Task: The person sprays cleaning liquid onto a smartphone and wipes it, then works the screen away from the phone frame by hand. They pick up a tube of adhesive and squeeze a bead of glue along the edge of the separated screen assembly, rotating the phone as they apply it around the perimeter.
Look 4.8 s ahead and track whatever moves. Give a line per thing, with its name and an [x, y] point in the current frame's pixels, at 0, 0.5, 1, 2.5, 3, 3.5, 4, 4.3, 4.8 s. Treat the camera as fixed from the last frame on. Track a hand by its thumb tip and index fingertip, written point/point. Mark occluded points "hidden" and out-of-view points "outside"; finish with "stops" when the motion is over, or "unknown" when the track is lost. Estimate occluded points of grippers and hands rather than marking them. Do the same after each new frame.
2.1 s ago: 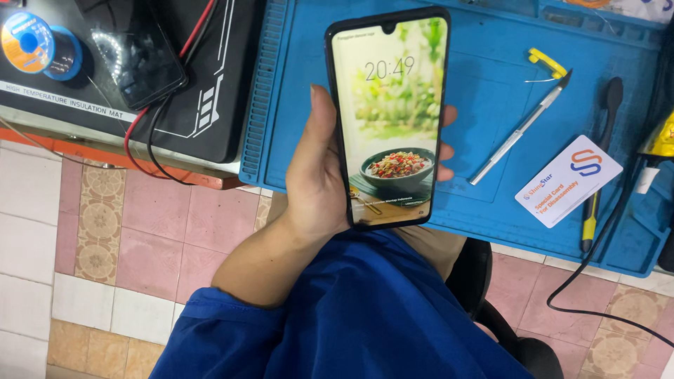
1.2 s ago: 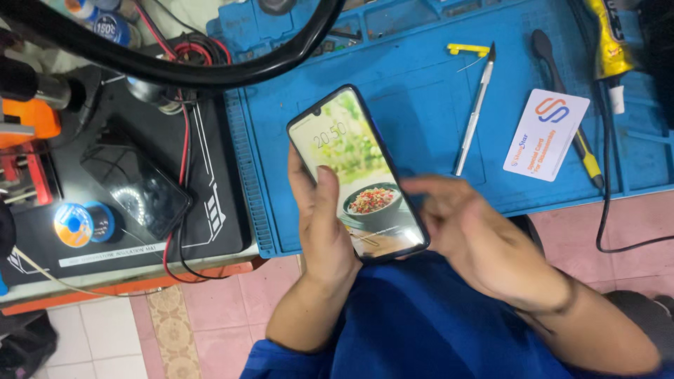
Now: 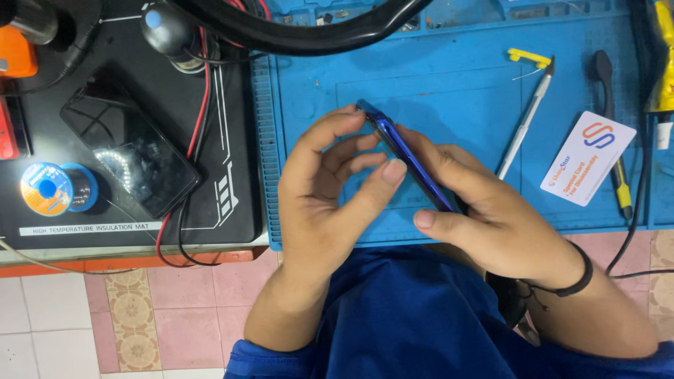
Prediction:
blue smartphone: [413, 166] [410, 170] [404, 173] [385, 143] [395, 159] [405, 179] [404, 183] [412, 184] [411, 185]
left hand: [398, 176]/[359, 121] [398, 182]/[355, 149] [384, 173]/[340, 140] [373, 156]/[310, 90] [381, 178]/[312, 124] [391, 203]/[313, 149] [396, 209]/[321, 150] [398, 211]/[321, 152] [392, 206]/[319, 151]
right hand: [419, 222]/[404, 134] [425, 229]/[404, 142] [428, 224]/[397, 143] [409, 186]/[380, 125] [463, 217]/[480, 203] [466, 233]/[482, 214] [458, 229]/[476, 217] [441, 235]/[461, 219] [462, 247]/[499, 222]

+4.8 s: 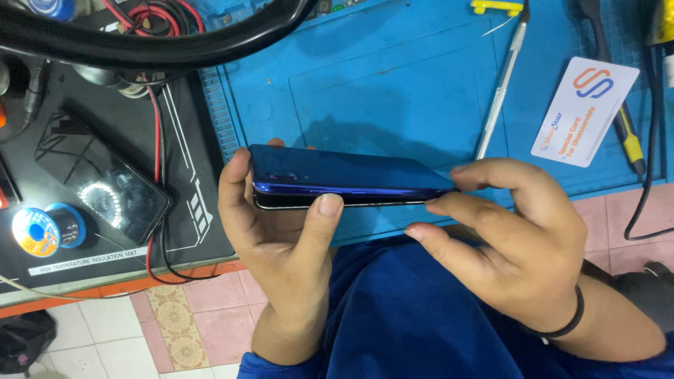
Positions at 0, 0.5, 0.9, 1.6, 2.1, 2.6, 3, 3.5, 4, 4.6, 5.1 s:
blue smartphone: [348, 177] [355, 184] [356, 182] [361, 175] [357, 162] [354, 162] [355, 172] [356, 187] [367, 184] [369, 214] [375, 196]
left hand: [334, 201]/[250, 159] [342, 209]/[253, 166] [336, 202]/[255, 162] [332, 185]/[258, 150] [297, 163]/[250, 131] [266, 159]/[269, 134] [259, 161]/[286, 133] [263, 161]/[294, 141] [272, 162]/[312, 144] [277, 176]/[297, 139] [283, 171]/[292, 130]
right hand: [413, 229]/[441, 200] [378, 248]/[411, 208] [397, 242]/[437, 206] [436, 220]/[469, 168] [445, 215]/[477, 162] [464, 209]/[479, 167] [488, 220]/[484, 193] [499, 253]/[489, 231] [503, 259]/[492, 219] [505, 314]/[481, 297] [513, 268]/[505, 247]

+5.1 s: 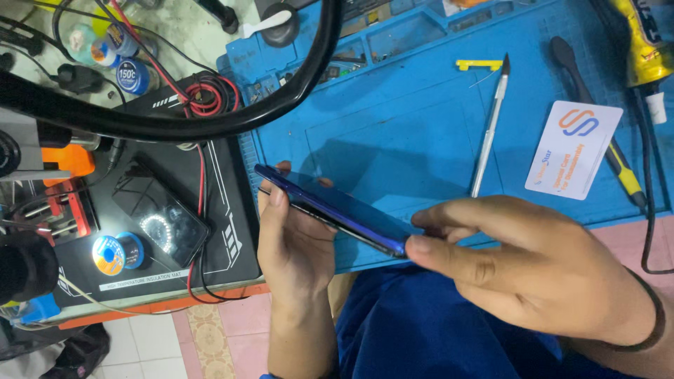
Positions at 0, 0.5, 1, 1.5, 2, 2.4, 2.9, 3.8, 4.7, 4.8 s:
blue smartphone: [337, 211] [336, 188] [317, 202] [310, 213] [308, 227] [307, 219] [310, 208] [310, 224] [296, 230] [297, 233]
left hand: [273, 193]/[284, 163] [275, 184]/[276, 166] [274, 210]/[245, 193] [278, 230]/[244, 206] [346, 308]/[248, 206] [337, 278]/[249, 153] [324, 234]/[268, 153] [353, 266]/[244, 170] [348, 265]/[206, 201] [351, 265]/[206, 204]
right hand: [448, 269]/[415, 244] [421, 236]/[428, 186] [366, 228]/[343, 213] [352, 205]/[325, 212] [365, 319]/[351, 208] [363, 307]/[341, 212] [357, 265]/[343, 212] [365, 289]/[336, 215] [383, 280]/[385, 230] [385, 277]/[383, 233]

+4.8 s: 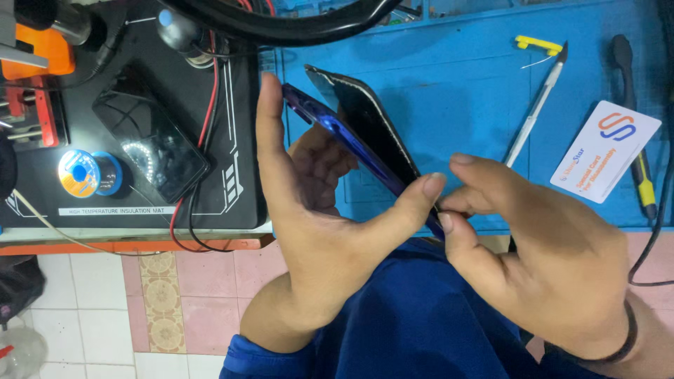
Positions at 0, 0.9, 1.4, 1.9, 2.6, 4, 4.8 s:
blue smartphone: [366, 144] [380, 140] [381, 143] [386, 145] [387, 150] [371, 135] [368, 129]
left hand: [428, 184]/[272, 87] [439, 184]/[283, 84] [437, 197]/[291, 85] [435, 202]/[301, 84] [434, 206]/[310, 82] [436, 194]/[289, 72] [431, 190]/[292, 64]
right hand: [445, 211]/[462, 159] [459, 214]/[476, 182] [462, 222]/[471, 193] [466, 224]/[469, 203] [465, 227]/[462, 206] [473, 193]/[495, 177] [436, 211]/[442, 177]

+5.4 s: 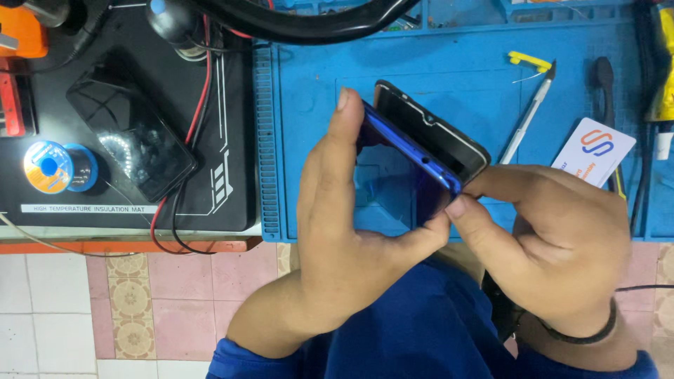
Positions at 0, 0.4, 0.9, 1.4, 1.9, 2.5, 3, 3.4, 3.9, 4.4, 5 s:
blue smartphone: [416, 153] [412, 151] [401, 155] [393, 155] [385, 150] [392, 162] [441, 209] [429, 214] [422, 206] [408, 226] [397, 222]
left hand: [445, 203]/[340, 103] [441, 205]/[347, 103] [443, 204]/[324, 105] [439, 204]/[313, 103] [436, 200]/[308, 98] [432, 212]/[323, 112] [430, 270]/[391, 141] [421, 303]/[408, 150] [425, 308]/[397, 140] [421, 268]/[391, 153] [366, 220]/[372, 147]
right hand: [457, 204]/[477, 188] [444, 196]/[466, 179] [434, 193]/[449, 181] [431, 191]/[444, 176] [428, 187]/[439, 171] [441, 207]/[453, 169] [450, 282]/[455, 137] [427, 294]/[468, 148] [423, 277]/[453, 145] [397, 198]/[409, 146] [356, 173]/[373, 76]

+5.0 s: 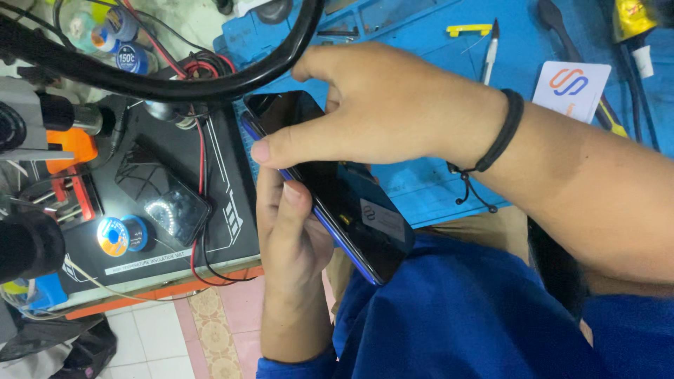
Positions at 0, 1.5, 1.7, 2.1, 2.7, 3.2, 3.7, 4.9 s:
blue smartphone: [335, 189] [351, 168] [346, 180] [355, 163] [388, 158] [365, 195] [357, 200] [344, 191]
left hand: [290, 189]/[306, 137] [369, 227]/[335, 114] [330, 200]/[350, 132] [335, 171]/[335, 127] [397, 185]/[314, 110] [370, 169]/[265, 158] [356, 164]/[254, 177] [275, 180]/[286, 158]
right hand: [271, 156]/[291, 83] [339, 200]/[329, 72] [351, 164]/[332, 76] [376, 146]/[377, 130] [393, 176]/[427, 145] [355, 212]/[375, 159] [369, 222]/[394, 174] [396, 245]/[403, 176]

